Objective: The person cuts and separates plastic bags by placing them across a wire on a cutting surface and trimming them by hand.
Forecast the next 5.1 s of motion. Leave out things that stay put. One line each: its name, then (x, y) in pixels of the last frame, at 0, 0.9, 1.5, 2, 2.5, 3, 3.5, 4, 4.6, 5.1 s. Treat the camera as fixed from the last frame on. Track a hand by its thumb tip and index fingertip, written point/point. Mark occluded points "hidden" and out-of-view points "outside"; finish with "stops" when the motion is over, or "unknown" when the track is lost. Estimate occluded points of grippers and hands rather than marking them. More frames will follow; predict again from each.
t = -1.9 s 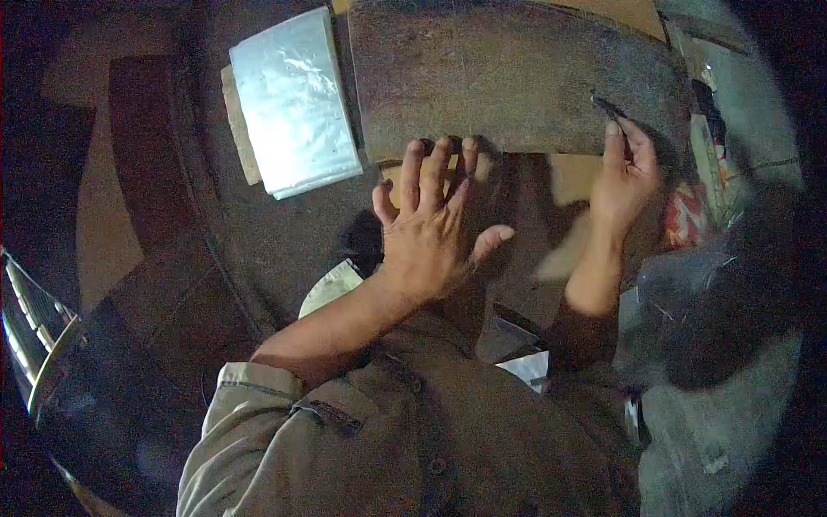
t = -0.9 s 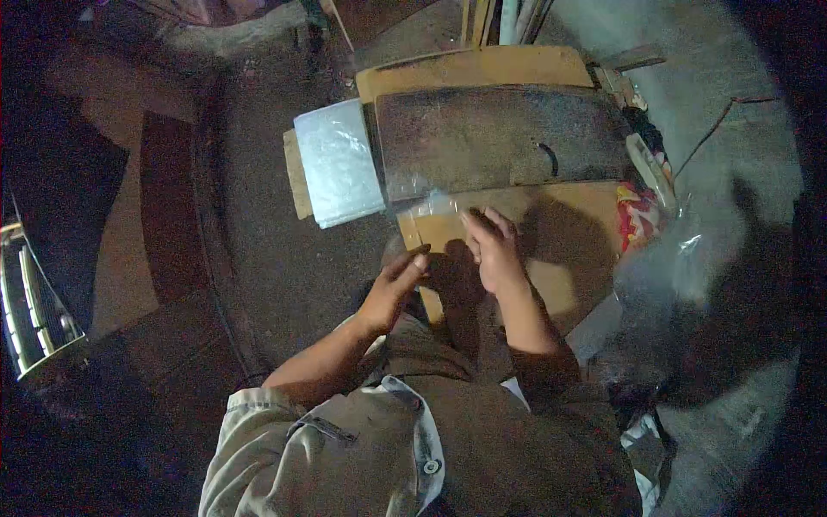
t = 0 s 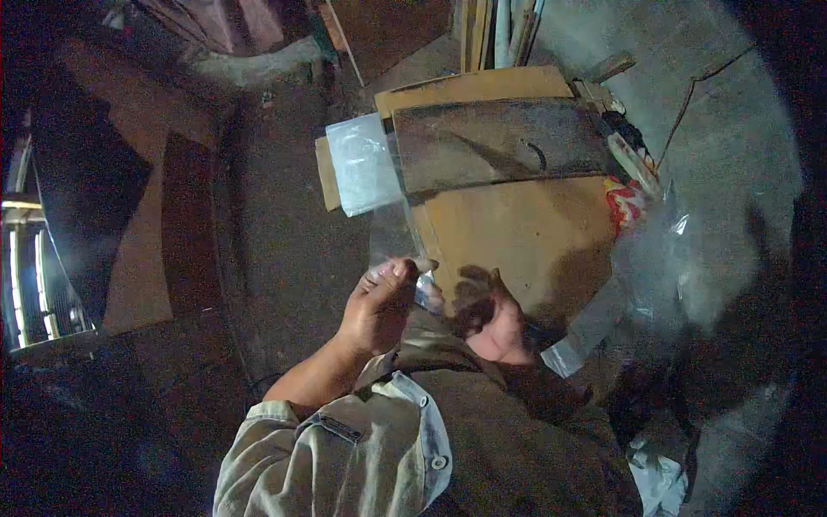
clear plastic bag: (401, 246) (455, 290) (365, 268) (304, 251) (414, 141) (456, 155) (457, 154) (456, 156) (462, 212) (462, 217)
left hand: (397, 264)/(424, 266) (353, 276)/(414, 276) (396, 426)/(390, 408) (309, 160)/(310, 149) (363, 142)/(349, 108) (445, 197)/(434, 158) (440, 210)/(437, 163) (439, 209)/(434, 162) (433, 301)/(443, 279) (446, 311)/(449, 288)
right hand: (494, 273)/(469, 285) (568, 281)/(555, 274) (499, 355)/(505, 278) (522, 264)/(526, 266) (494, 140)/(493, 148) (503, 129)/(512, 127) (477, 162)/(477, 141) (474, 160)/(474, 137) (486, 261)/(499, 253) (491, 262)/(498, 260)

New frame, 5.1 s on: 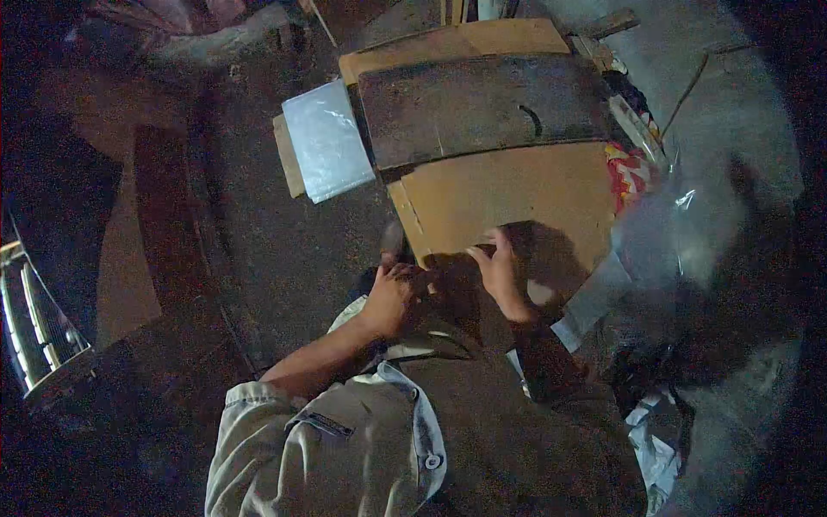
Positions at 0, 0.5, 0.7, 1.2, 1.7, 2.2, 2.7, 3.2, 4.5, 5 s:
small curved black cutting tool: (534, 118) (534, 118) (534, 118) (534, 118) (534, 118) (534, 118) (534, 118) (534, 118) (539, 119) (458, 144)
clear plastic bag: (442, 194) (440, 195) (440, 198) (438, 198) (440, 194) (445, 191) (438, 150) (436, 139) (437, 131) (438, 130)
left hand: (428, 302)/(430, 277) (430, 310)/(438, 275) (428, 303)/(437, 279) (434, 258)/(441, 259) (443, 261)/(449, 262) (447, 244)/(451, 242) (425, 192)/(422, 190) (452, 218)/(439, 179) (475, 201)/(450, 156) (474, 201)/(450, 154)
right hand: (477, 242)/(485, 239) (469, 248)/(477, 237) (469, 247)/(473, 239) (457, 275)/(452, 264) (461, 263)/(459, 253) (461, 257)/(462, 256) (460, 203)/(460, 202) (456, 165)/(458, 169) (533, 120)/(541, 117) (470, 143)/(473, 136)

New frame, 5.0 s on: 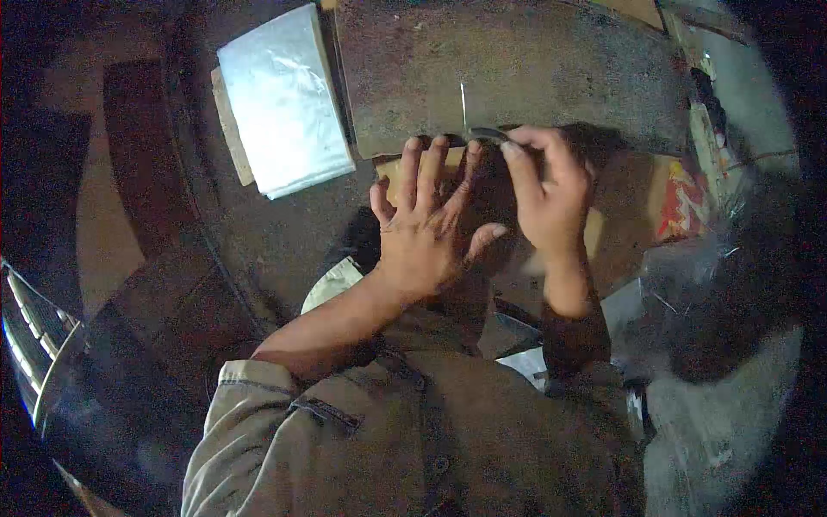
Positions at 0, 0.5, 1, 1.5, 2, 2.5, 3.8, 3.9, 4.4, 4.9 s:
small curved black cutting tool: (492, 134) (488, 134) (626, 43) (618, 30) (600, 32) stops
clear plastic bag: (463, 106) (462, 106) (461, 101) (460, 114) (460, 117) (481, 233) (658, 346) (660, 381) hidden hidden
left hand: (498, 230)/(477, 153) (500, 233)/(477, 153) (501, 227)/(468, 144) (475, 258)/(461, 180) (421, 172)/(423, 164) (445, 277)/(454, 275) (428, 400)/(432, 374) (424, 388)/(428, 365) (429, 407)/(431, 381) (419, 402)/(421, 377)
right hand: (514, 145)/(520, 134) (505, 147)/(507, 136) (621, 42)/(630, 37) (610, 19)/(615, 20) (585, 122)/(591, 121) (507, 271)/(509, 248) (667, 368)/(671, 372) (665, 405)/(669, 412) (555, 353)/(552, 344) (588, 370)/(611, 367)

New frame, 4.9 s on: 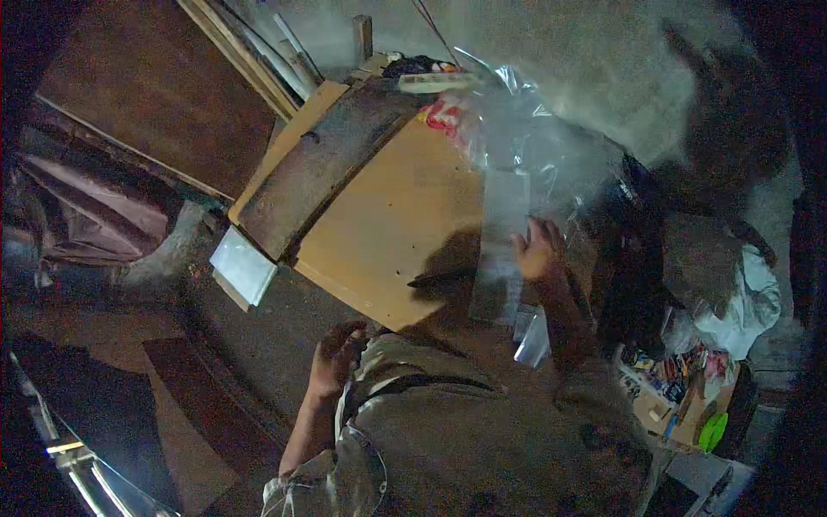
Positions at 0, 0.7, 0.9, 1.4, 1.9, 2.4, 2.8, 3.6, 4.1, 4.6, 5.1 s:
stack of long clear plastic bags: (501, 248) (501, 248) (501, 248) (501, 248) (503, 244) (415, 296) (379, 304) (328, 306) (392, 257) (351, 308) (351, 308)
clear plastic bag: hidden hidden hidden hidden hidden hidden hidden hidden (319, 239) (289, 267) (330, 297)
left hand: (355, 334)/(360, 329) (349, 336)/(353, 332) (351, 327)/(357, 322) (352, 320)/(359, 312) (358, 311)/(365, 302) (392, 288)/(399, 283) (381, 296)/(382, 295) (344, 281)/(351, 291) (275, 258)/(293, 271) (259, 272)/(269, 274) (299, 304)/(310, 302)
right hand: (516, 239)/(531, 217) (527, 141)/(543, 128) (521, 136)/(536, 126) (518, 249)/(528, 245) (525, 244)/(535, 246) (460, 296)/(464, 282) (445, 291)/(443, 280) (416, 276)/(418, 278) (507, 241)/(503, 237) (537, 262)/(543, 255) (364, 285)/(356, 275)

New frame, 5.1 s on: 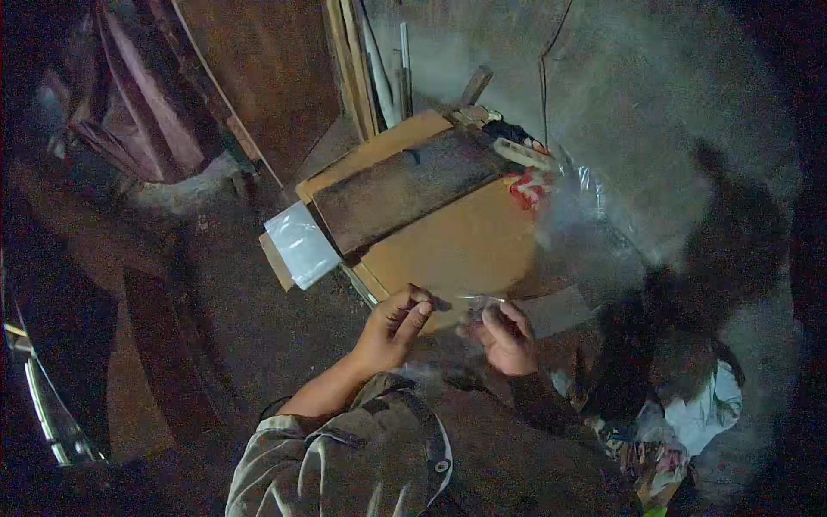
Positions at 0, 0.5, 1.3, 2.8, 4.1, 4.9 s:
clear plastic bag: (455, 310) (449, 319) (422, 256) (419, 270) (398, 309) (380, 222)
left hand: (426, 307)/(433, 308) (439, 313)/(430, 287) (378, 270)/(390, 262) (360, 266)/(369, 274) (322, 269)/(329, 264) (327, 194)/(315, 188)
right hand: (492, 309)/(476, 299) (467, 312)/(469, 305) (484, 293)/(484, 293) (476, 282)/(476, 268) (468, 293)/(463, 295) (420, 163)/(419, 150)

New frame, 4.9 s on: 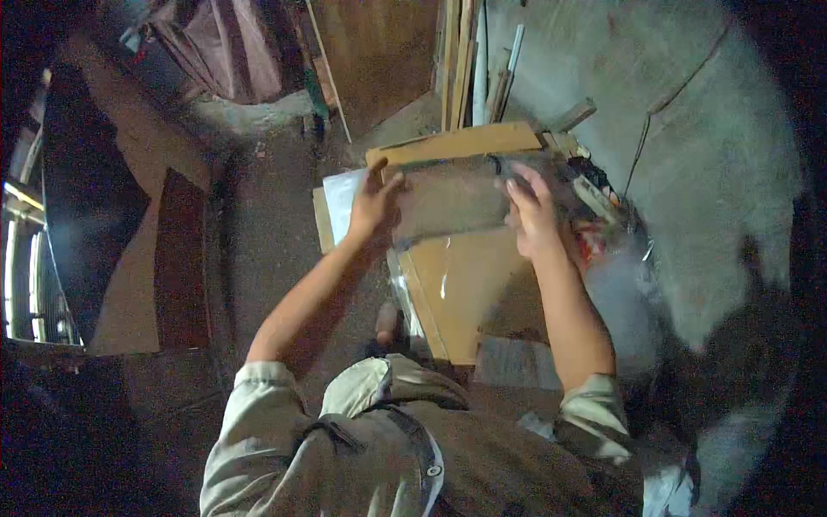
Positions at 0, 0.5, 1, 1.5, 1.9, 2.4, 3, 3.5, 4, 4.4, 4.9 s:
clear plastic bag: (448, 226) (428, 136) (435, 198) (432, 200) (432, 195) (434, 195) (436, 196) (445, 200) stops
left hand: (403, 178)/(391, 165) (369, 112)/(364, 99) (401, 201)/(388, 176) (417, 222)/(409, 187) (415, 216)/(411, 183) (413, 223)/(411, 189) (411, 234)/(414, 200) (419, 267)/(420, 233) (408, 355)/(422, 333) (422, 367)/(438, 352) (429, 379)/(439, 363)
right hand: (509, 182)/(512, 167) (490, 102)/(489, 86) (473, 197)/(476, 183) (447, 207)/(449, 181) (445, 189)/(447, 164) (451, 209)/(453, 184) (454, 213)/(458, 189) (501, 250)/(507, 230) (578, 389)/(585, 379) (549, 434)/(564, 424) (527, 442)/(550, 426)

